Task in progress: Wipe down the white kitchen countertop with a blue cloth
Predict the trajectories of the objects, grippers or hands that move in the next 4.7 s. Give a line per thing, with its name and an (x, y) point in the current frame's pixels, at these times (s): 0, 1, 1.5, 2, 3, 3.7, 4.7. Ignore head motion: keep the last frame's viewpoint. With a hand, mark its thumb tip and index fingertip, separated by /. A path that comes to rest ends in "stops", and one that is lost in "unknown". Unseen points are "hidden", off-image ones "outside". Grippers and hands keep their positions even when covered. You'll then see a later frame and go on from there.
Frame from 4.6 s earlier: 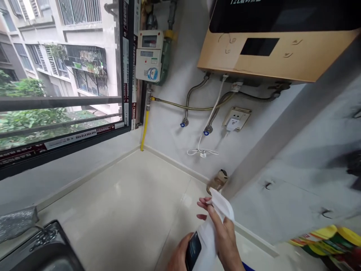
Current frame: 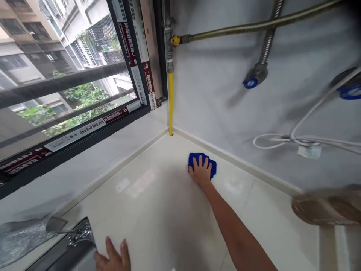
blue cloth: (202, 163) outside outside (145, 245) outside (116, 230) (135, 175)
left hand: (121, 244)/(107, 241) (120, 249)/(106, 243) (128, 247)/(112, 240) outside/(111, 260) outside (94, 268)/(101, 256) (100, 252)/(104, 241)
right hand: (191, 168)/(194, 159) outside outside (133, 269)/(131, 244) outside (115, 246)/(101, 238) (128, 184)/(126, 175)

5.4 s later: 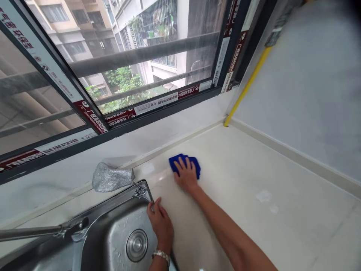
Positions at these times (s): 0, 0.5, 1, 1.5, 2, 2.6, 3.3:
blue cloth: (184, 166) (205, 224) (242, 196) (270, 174) (194, 189) (299, 265) (293, 166)
left hand: (159, 206)/(159, 198) (156, 207)/(153, 200) (165, 198)/(154, 191) (168, 198)/(156, 191) stops
right hand: (177, 172)/(176, 162) (207, 247)/(190, 227) unknown

